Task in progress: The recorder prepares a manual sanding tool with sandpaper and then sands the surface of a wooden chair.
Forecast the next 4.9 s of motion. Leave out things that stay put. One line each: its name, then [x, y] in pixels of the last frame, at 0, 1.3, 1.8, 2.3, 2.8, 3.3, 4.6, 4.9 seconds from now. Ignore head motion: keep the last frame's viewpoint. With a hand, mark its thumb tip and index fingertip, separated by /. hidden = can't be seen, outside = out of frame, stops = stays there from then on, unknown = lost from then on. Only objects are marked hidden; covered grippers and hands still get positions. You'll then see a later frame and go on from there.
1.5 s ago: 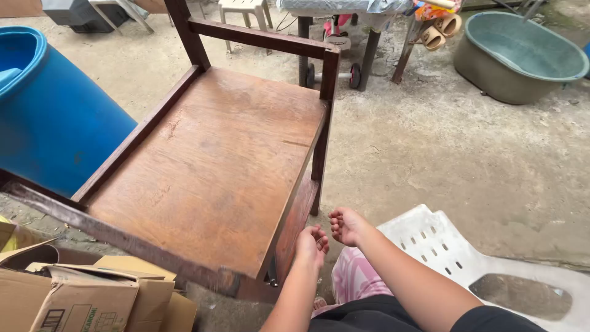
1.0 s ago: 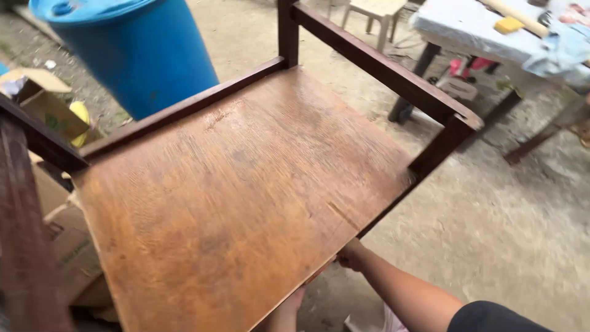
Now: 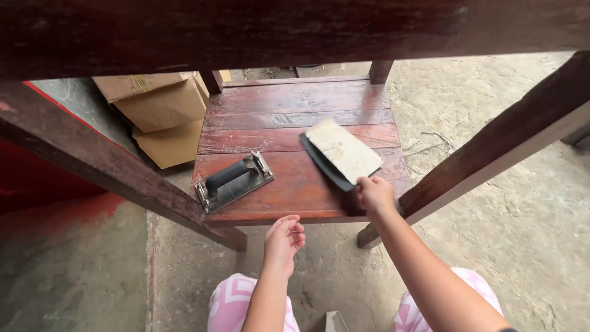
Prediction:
hand sander with black handle and metal clamps: [234, 182] [234, 182] [234, 182] [234, 182] [234, 182] [239, 178] [282, 226] [294, 242]
worn sandpaper strip with brown patches: [343, 150] [319, 215] [328, 211] [364, 180] [365, 127] [363, 162] stops
fresh black sandpaper strip with printed back: [324, 166] [323, 187] [321, 233] [325, 207] [325, 207] [325, 207] [328, 208] [341, 201]
left hand: [292, 221]/[296, 219] [297, 221]/[310, 214] [292, 224]/[311, 220] [310, 235]/[317, 237] [309, 245]/[316, 249] [233, 176]/[219, 158] [247, 208]/[276, 223] [257, 213]/[277, 240]
right hand: [359, 179]/[362, 185] [349, 224]/[351, 219] [364, 216]/[360, 221] [399, 194]/[397, 200] [387, 144]/[393, 150] [369, 195]/[373, 193] [354, 234]/[357, 249] [379, 220]/[383, 236]

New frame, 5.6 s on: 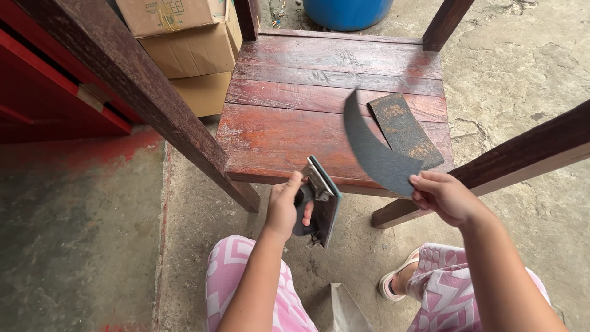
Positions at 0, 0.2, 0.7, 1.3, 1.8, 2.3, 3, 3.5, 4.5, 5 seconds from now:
hand sander with black handle and metal clamps: [317, 202] [327, 198] [291, 190] [272, 150] [276, 142] stops
fresh black sandpaper strip with printed back: [376, 152] [350, 163] [358, 156] [365, 139] [359, 138] [359, 145] [368, 184] [360, 189] [357, 191] [356, 197]
left hand: [295, 172]/[309, 197] [302, 175]/[316, 204] [261, 166]/[282, 190] [256, 118]/[275, 136] [280, 113]/[281, 125] [280, 105]/[265, 97] [345, 156]/[339, 145] [345, 155]/[345, 153] [344, 155]/[342, 150] [343, 155]/[342, 156]
right hand: [416, 175]/[420, 188] [392, 173]/[397, 186] [294, 144]/[307, 136] [320, 128]/[325, 124] [323, 115]/[333, 117] [346, 80]/[356, 72] [390, 162]/[402, 156] [378, 160]/[385, 146] [371, 157]/[373, 139] [369, 159]/[368, 156]

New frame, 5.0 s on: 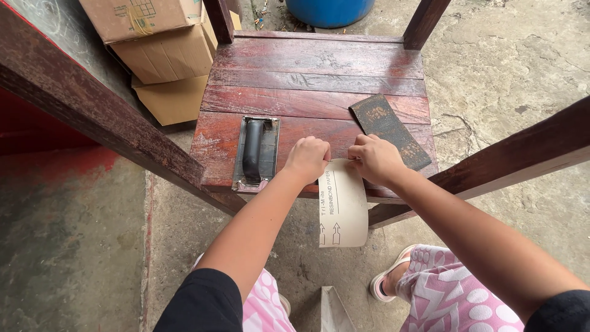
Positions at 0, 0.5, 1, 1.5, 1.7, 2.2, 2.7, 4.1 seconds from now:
hand sander with black handle and metal clamps: [255, 153] [255, 153] [255, 153] [255, 153] [256, 155] [273, 159] [341, 191] [333, 193]
fresh black sandpaper strip with printed back: [342, 202] [341, 200] [342, 204] [346, 186] [351, 197] [366, 201] [365, 152] [415, 122]
left hand: [326, 160]/[325, 161] [321, 159]/[324, 157] [323, 159]/[326, 163] [325, 150]/[312, 132] [245, 109]/[217, 114] [254, 114]/[275, 156] [308, 156]/[334, 186] [313, 150]/[326, 186]
right hand: [352, 164]/[352, 160] [350, 158]/[353, 158] [350, 165]/[354, 164] [370, 178]/[373, 178] [376, 204]/[380, 202] [407, 191]/[405, 193] [404, 166]/[408, 159] [387, 184]/[380, 176]

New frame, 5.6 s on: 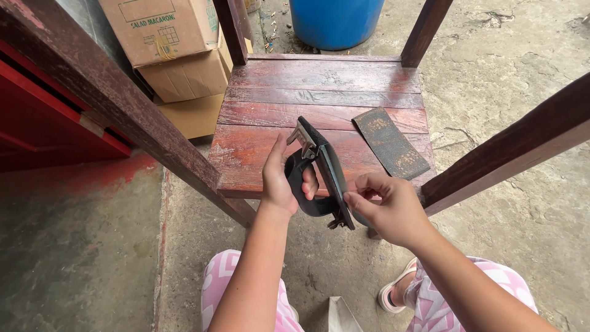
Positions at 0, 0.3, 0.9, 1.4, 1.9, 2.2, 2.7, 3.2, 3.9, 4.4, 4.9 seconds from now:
hand sander with black handle and metal clamps: [319, 173] [305, 197] [297, 189] [305, 179] [310, 187] [316, 177] [313, 171] [326, 168] [340, 172] [355, 158] [349, 153]
fresh black sandpaper strip with printed back: [337, 175] [326, 183] [312, 172] [316, 166] [318, 171] [322, 163] [329, 159] [340, 158] [364, 165] [377, 147] [364, 147]
left hand: [277, 136]/[301, 175] [264, 139]/[285, 176] [252, 140]/[274, 170] [260, 173]/[282, 178] [277, 192]/[291, 193] [285, 182]/[300, 179] [314, 189]/[302, 184] [342, 184]/[331, 163] [334, 163]/[336, 171] [343, 133]/[341, 140] [335, 127]/[336, 136]
right hand: [350, 198]/[349, 198] [379, 213]/[353, 190] [371, 206]/[370, 195] [362, 196]/[353, 199] [363, 188]/[358, 193] [365, 180]/[360, 184] [349, 175]/[345, 181] [367, 172]/[367, 176] [386, 170]/[380, 193] [391, 165]/[396, 169] [380, 150]/[383, 153]

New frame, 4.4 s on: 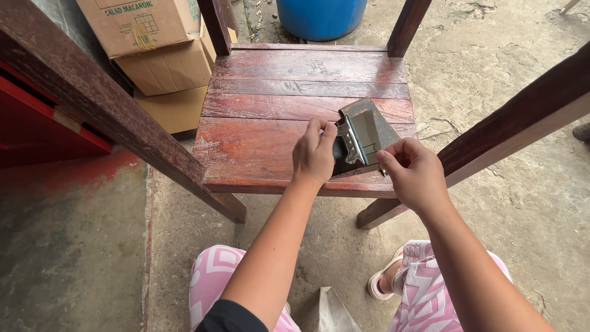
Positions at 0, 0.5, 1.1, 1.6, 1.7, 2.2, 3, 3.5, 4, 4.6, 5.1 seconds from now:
hand sander with black handle and metal clamps: [344, 149] [338, 144] [338, 151] [312, 146] [302, 152] [286, 165] [284, 166] [284, 165] [286, 164] stops
fresh black sandpaper strip with printed back: [366, 137] [353, 137] [350, 164] [347, 144] [336, 155] [329, 169] [311, 182] [313, 179] [316, 179] [313, 178] [308, 176]
left hand: [332, 123]/[330, 131] [323, 118]/[324, 127] [326, 120]/[332, 131] [319, 104]/[315, 116] [323, 115]/[317, 125] [321, 151]/[314, 152] [321, 150]/[313, 151] [320, 149]/[313, 150] [321, 147]/[314, 150] [325, 141]/[309, 146] [312, 137]/[308, 138]
right hand: [380, 155]/[385, 159] [369, 141]/[372, 143] [357, 155]/[346, 108] [359, 129]/[360, 116] [346, 138]/[348, 128] [330, 154]/[333, 155] [342, 185]/[337, 174] [327, 194]/[324, 175] [331, 172]/[331, 167] [331, 174]/[333, 169] [329, 173]/[330, 163]

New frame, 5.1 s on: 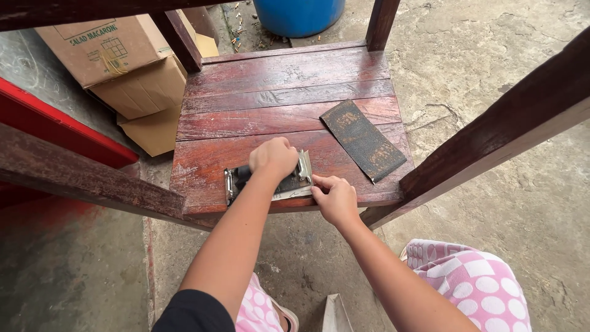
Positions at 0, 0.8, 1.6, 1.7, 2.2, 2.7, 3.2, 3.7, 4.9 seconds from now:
hand sander with black handle and metal clamps: [270, 180] [272, 180] [273, 174] [272, 173] [263, 171] [260, 170] [261, 171] [265, 172] [266, 173]
fresh black sandpaper strip with printed back: [292, 193] [290, 192] [284, 187] [283, 186] [274, 183] [273, 182] [274, 185] [277, 186] [276, 189]
left hand: [291, 151]/[288, 152] [287, 151]/[283, 153] [281, 144]/[278, 152] [281, 142]/[275, 152] [267, 136]/[262, 147] [265, 135]/[261, 145] [267, 136]/[262, 148] [272, 138]/[267, 149] [274, 142]/[268, 153]
right hand: [313, 188]/[314, 176] [310, 185]/[315, 180] [314, 174]/[310, 171] [314, 161]/[312, 162] [295, 158]/[295, 152] [293, 158]/[293, 153] [293, 151]/[297, 157] [295, 152]/[302, 158] [303, 147]/[300, 156]

